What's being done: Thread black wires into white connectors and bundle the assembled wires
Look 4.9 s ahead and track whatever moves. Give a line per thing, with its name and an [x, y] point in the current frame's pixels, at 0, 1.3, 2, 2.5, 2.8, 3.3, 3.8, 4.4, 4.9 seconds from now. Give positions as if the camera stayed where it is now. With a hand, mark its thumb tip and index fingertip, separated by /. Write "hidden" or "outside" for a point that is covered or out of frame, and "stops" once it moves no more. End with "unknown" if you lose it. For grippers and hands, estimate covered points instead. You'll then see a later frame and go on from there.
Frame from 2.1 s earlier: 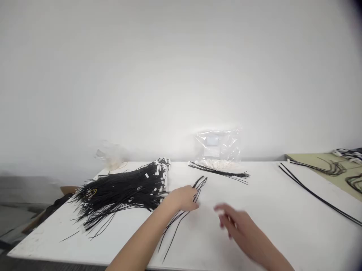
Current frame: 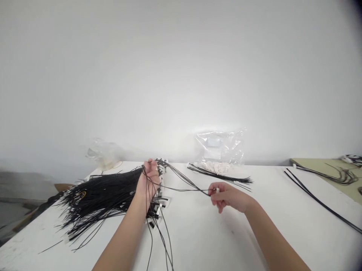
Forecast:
black wire harness with white connectors: [175, 184] [204, 214] [201, 205] [199, 188] [200, 187] [200, 187] [199, 188] [195, 182] [198, 183]
left hand: [149, 164]/[150, 162] [194, 188]/[202, 202] [193, 184]/[197, 193] [185, 177]/[189, 182] [186, 177]/[190, 181] [185, 178]/[188, 183] [183, 176]/[184, 181] stops
right hand: [212, 198]/[211, 196] [210, 192]/[207, 190] [208, 187]/[206, 180] [203, 188]/[208, 171] [207, 185]/[212, 172] [207, 186]/[208, 178] [207, 187]/[210, 175] [196, 196]/[195, 198] [197, 195]/[200, 203]

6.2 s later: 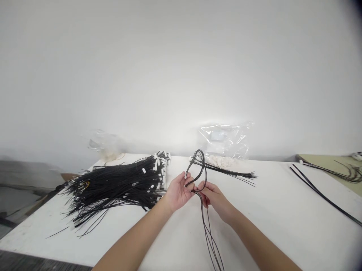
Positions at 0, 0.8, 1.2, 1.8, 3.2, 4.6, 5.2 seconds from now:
black wire harness with white connectors: [198, 179] [194, 173] [194, 174] [202, 179] [204, 188] stops
left hand: [186, 172]/[189, 177] [174, 165]/[177, 168] [174, 165]/[178, 167] [185, 168]/[189, 170] [192, 175]/[195, 181] [194, 177]/[195, 184] [193, 175]/[197, 176]
right hand: [200, 187]/[201, 193] [252, 166]/[239, 162] [248, 161]/[239, 158] [221, 174]/[216, 170] [208, 181]/[206, 181] [209, 183]/[204, 185] [207, 185]/[203, 183]

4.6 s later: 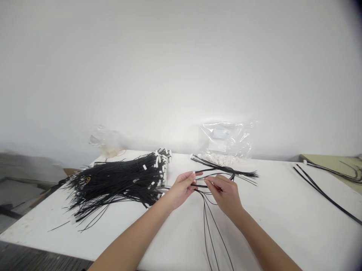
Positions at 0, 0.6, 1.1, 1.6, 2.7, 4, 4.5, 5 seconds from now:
black wire harness with white connectors: [206, 187] [206, 186] [198, 172] [199, 172] [203, 175] [205, 180] stops
left hand: [195, 174]/[197, 182] [194, 172]/[199, 174] [180, 163]/[185, 162] [182, 164]/[186, 163] [186, 167]/[191, 166] [188, 168]/[193, 167] stops
right hand: [210, 181]/[205, 184] [209, 183]/[204, 181] [212, 180]/[211, 180] [203, 187]/[203, 191] [252, 162]/[240, 159] [210, 180]/[221, 191] [209, 183]/[221, 193] [210, 182]/[215, 192]

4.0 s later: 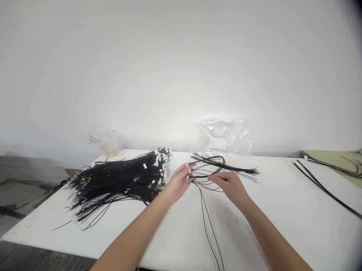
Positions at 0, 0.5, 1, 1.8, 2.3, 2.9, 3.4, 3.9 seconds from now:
black wire harness with white connectors: [205, 177] [207, 178] [206, 180] [206, 181] [208, 184] [210, 187] stops
left hand: [188, 166]/[193, 165] [189, 166]/[194, 165] [189, 166]/[194, 165] [189, 167]/[194, 168] [193, 170]/[198, 172] [197, 173]/[204, 176] stops
right hand: [210, 177]/[221, 188] [209, 180]/[221, 190] [210, 179]/[215, 189] [210, 180]/[213, 189] [210, 179]/[210, 185] [208, 184]/[207, 190] stops

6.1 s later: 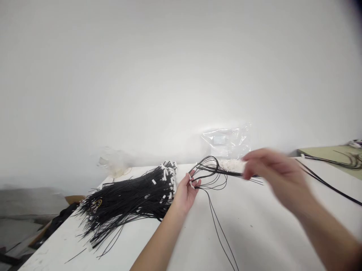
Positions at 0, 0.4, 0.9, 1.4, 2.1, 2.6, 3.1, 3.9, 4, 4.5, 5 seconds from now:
black wire harness with white connectors: [208, 176] [204, 173] [203, 170] [205, 171] [208, 174] [214, 184] [215, 185] [216, 187] [217, 188] [220, 191] [210, 178]
left hand: [189, 173]/[193, 172] [185, 171]/[189, 169] [183, 171]/[187, 168] [184, 171]/[188, 169] [190, 174]/[192, 174] [195, 175]/[200, 174] [198, 176]/[202, 177] [201, 178]/[206, 177] [203, 179]/[208, 178] [205, 182]/[211, 181] [193, 174]/[198, 173]
right hand: [235, 172]/[230, 175] [207, 191]/[216, 199] [208, 199]/[215, 208] [227, 187]/[224, 205] [248, 163]/[244, 157] [218, 184]/[215, 185] [218, 184]/[215, 187] [218, 185]/[215, 188] [217, 186]/[214, 190] [216, 190]/[213, 195] [215, 190]/[209, 183]

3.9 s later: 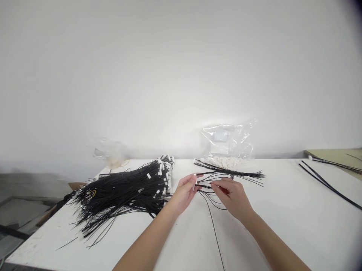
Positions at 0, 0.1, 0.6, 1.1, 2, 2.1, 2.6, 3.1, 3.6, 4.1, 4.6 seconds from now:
black wire harness with white connectors: [212, 187] [213, 188] [216, 192] [206, 177] [204, 172] [205, 172] [206, 176] [209, 179] stops
left hand: [196, 176]/[202, 175] [198, 178]/[204, 176] [201, 181]/[207, 180] [188, 171]/[194, 170] [184, 170]/[188, 167] [184, 170]/[187, 167] [185, 170]/[189, 168] [191, 172]/[195, 170] stops
right hand: [213, 185]/[210, 188] [212, 187]/[209, 190] [211, 190]/[208, 195] [210, 190]/[204, 182] [248, 166]/[244, 166] [253, 165]/[249, 163] [227, 175]/[224, 172] [214, 185]/[213, 188] stops

